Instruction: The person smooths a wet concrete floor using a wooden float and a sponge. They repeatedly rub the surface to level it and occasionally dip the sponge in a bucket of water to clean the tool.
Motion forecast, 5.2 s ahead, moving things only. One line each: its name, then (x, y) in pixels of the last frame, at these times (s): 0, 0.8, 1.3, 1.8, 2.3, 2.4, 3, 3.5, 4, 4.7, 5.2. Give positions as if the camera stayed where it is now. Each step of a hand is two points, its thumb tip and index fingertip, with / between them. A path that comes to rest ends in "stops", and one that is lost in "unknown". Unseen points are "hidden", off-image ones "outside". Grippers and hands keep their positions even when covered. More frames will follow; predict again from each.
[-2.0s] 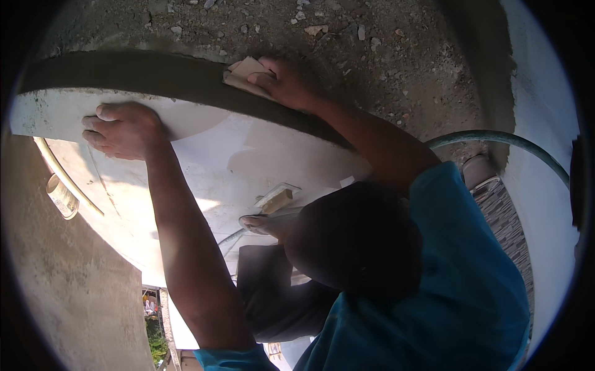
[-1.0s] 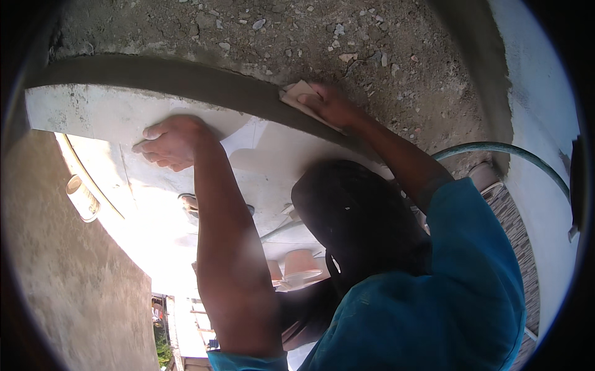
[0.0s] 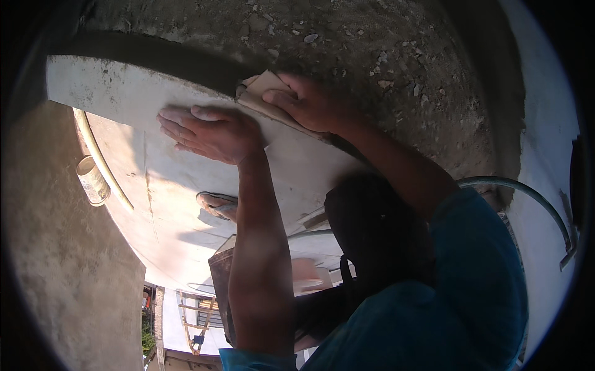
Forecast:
folded brown paper smoothing pad: (263, 95) (252, 76) (225, 62) (216, 57) (155, 43) (126, 26) (133, 29) (93, 36) (112, 20) (95, 32) hidden
left hand: (196, 106)/(164, 113) (200, 101)/(169, 107) (201, 101)/(171, 103) (95, 96)/(85, 118) (92, 90)/(96, 105) (92, 88)/(96, 102) (92, 90)/(98, 111) stops
right hand: (267, 93)/(267, 80) (239, 71)/(240, 62) (217, 59)/(220, 52) (202, 52)/(210, 47) (156, 41)/(171, 39) (129, 30)/(145, 28) (115, 31)/(128, 27) (93, 35)/(103, 31) (98, 27)/(112, 21) (100, 31)/(110, 21) unknown

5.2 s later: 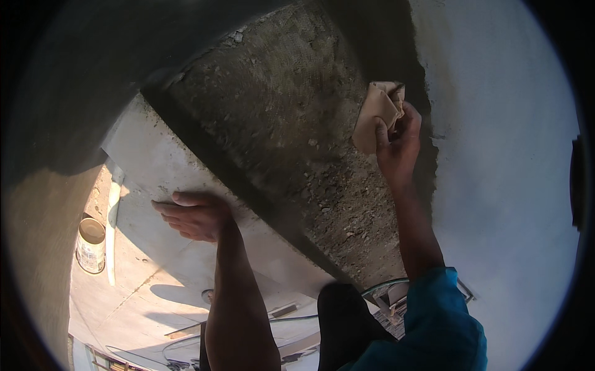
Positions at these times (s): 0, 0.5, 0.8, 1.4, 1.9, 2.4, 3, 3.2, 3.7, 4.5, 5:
folded brown paper smoothing pad: (377, 113) (350, 25) (361, 7) (375, 2) outside outside (361, 38) (397, 112) (389, 102) (390, 133) (416, 152)
right hand: (374, 123)/(390, 104) (351, 36)/(338, 16) (360, 24)/(349, 4) (360, 18)/(343, 8) (358, 12)/(351, 3) outside (368, 47)/(361, 34) (395, 111)/(402, 99) (387, 97)/(395, 88) (391, 135)/(395, 130) (412, 152)/(419, 143)

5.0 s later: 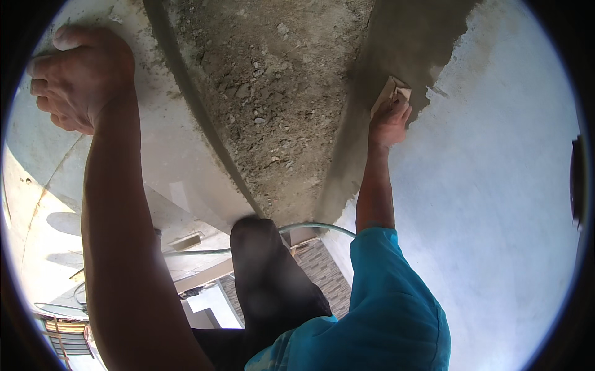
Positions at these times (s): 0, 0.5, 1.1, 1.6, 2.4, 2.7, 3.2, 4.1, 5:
folded brown paper smoothing pad: (390, 96) (397, 40) (405, 34) (400, 61) (390, 143) (385, 102) (395, 101) (395, 117) (392, 122)
right hand: (385, 94)/(398, 89) (388, 58)/(403, 55) (392, 46)/(400, 40) (390, 60)/(398, 56) (384, 142)/(390, 133) (381, 114)/(387, 104) (373, 110)/(381, 98) (384, 125)/(390, 118) (381, 130)/(385, 123)

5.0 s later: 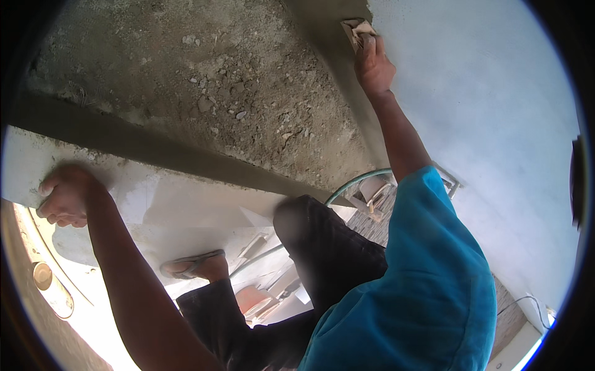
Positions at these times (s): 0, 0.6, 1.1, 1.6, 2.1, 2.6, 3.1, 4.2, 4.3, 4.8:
folded brown paper smoothing pad: (360, 34) (349, 46) (322, 129) (277, 185) (184, 229) (153, 243) stops
right hand: (360, 49)/(359, 40) (357, 60)/(356, 51) (329, 132)/(329, 117) (294, 188)/(280, 150) (176, 236)/(150, 224) (317, 162)/(322, 144) (524, 132)/(527, 123) (281, 322)/(257, 339) (256, 292)/(233, 297) (207, 286)/(192, 286)

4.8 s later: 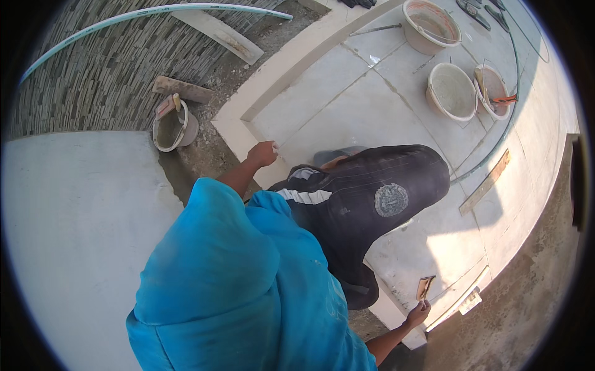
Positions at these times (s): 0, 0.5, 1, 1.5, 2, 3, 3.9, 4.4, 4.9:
red rectangular float: (165, 107) (165, 107) (165, 107) (165, 107) (165, 107) (165, 107) (176, 223) (252, 275) (311, 269)
left hand: (277, 155)/(274, 150) (239, 125)/(238, 119) (342, 56)/(341, 49) (333, 46)/(327, 42) (368, 68)/(367, 66) (428, 201)/(437, 196) (410, 157)/(412, 159) (407, 72)/(403, 69) (432, 33)/(431, 18)
right hand: (423, 302)/(427, 301) (407, 248)/(409, 246) (386, 291)/(390, 291) (368, 335)/(368, 337) (217, 272)/(216, 270) (191, 119)/(188, 120) (169, 212)/(176, 222) (238, 276)/(254, 283) (308, 280)/(313, 284)

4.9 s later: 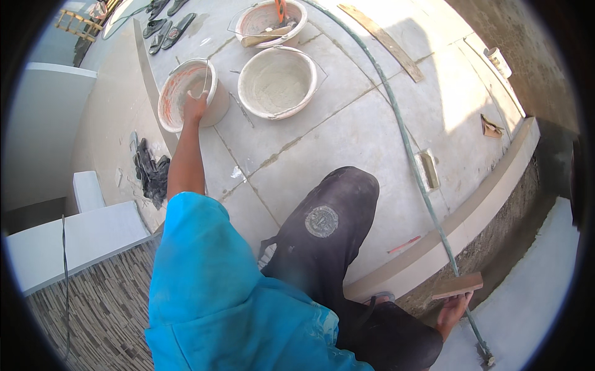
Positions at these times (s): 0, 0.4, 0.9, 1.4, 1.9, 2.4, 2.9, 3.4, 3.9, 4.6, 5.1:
red rectangular float: (457, 286) (497, 299) (515, 253) (506, 232) (494, 234) (489, 229) (522, 210) (534, 152) (513, 86) (468, 75) hidden
orange-stained bucket with wire handle: (192, 96) (196, 97) (175, 132) outside (507, 88) (505, 93) (484, 82) (493, 86) stops
left hand: (205, 94)/(186, 92) (156, 77)/(158, 87) (87, 86)/(85, 107) unknown
right hand: (467, 292)/(471, 281) (503, 315)/(507, 297) (521, 262)/(521, 252) (510, 239)/(510, 232) (497, 243)/(499, 234) (495, 239)/(491, 233) (524, 216)/(525, 217) (539, 165)/(536, 156) (529, 149)/(525, 142) (503, 176)/(497, 171) (511, 178)/(505, 168)

